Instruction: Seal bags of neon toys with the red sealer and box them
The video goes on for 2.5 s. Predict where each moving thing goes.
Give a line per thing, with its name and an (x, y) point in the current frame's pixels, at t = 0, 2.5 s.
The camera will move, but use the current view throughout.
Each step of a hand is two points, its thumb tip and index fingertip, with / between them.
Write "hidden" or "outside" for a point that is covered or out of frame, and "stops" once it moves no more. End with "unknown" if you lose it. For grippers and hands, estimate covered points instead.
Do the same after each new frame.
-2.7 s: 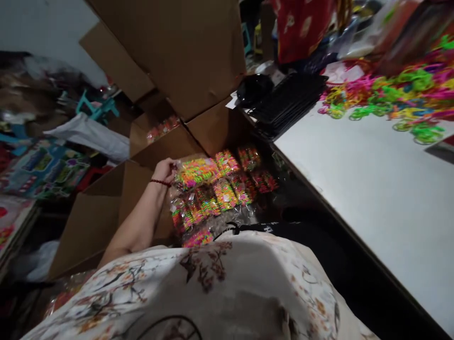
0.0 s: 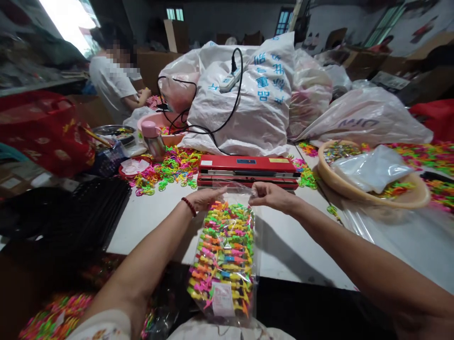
clear bag of neon toys: (225, 255) (254, 224)
left hand: (228, 189)/(224, 199) (229, 180)/(229, 185)
right hand: (249, 204)/(256, 198) (271, 184)/(271, 188)

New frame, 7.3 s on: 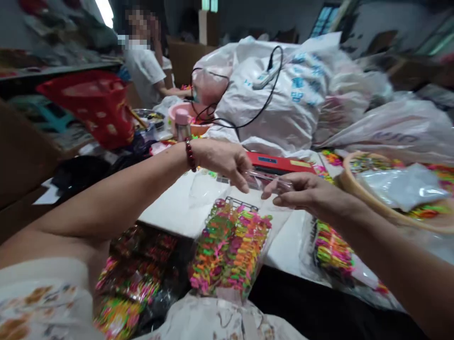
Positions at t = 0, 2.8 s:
clear bag of neon toys: (231, 246) (261, 217)
right hand: (272, 199)/(270, 194) (287, 183)/(286, 188)

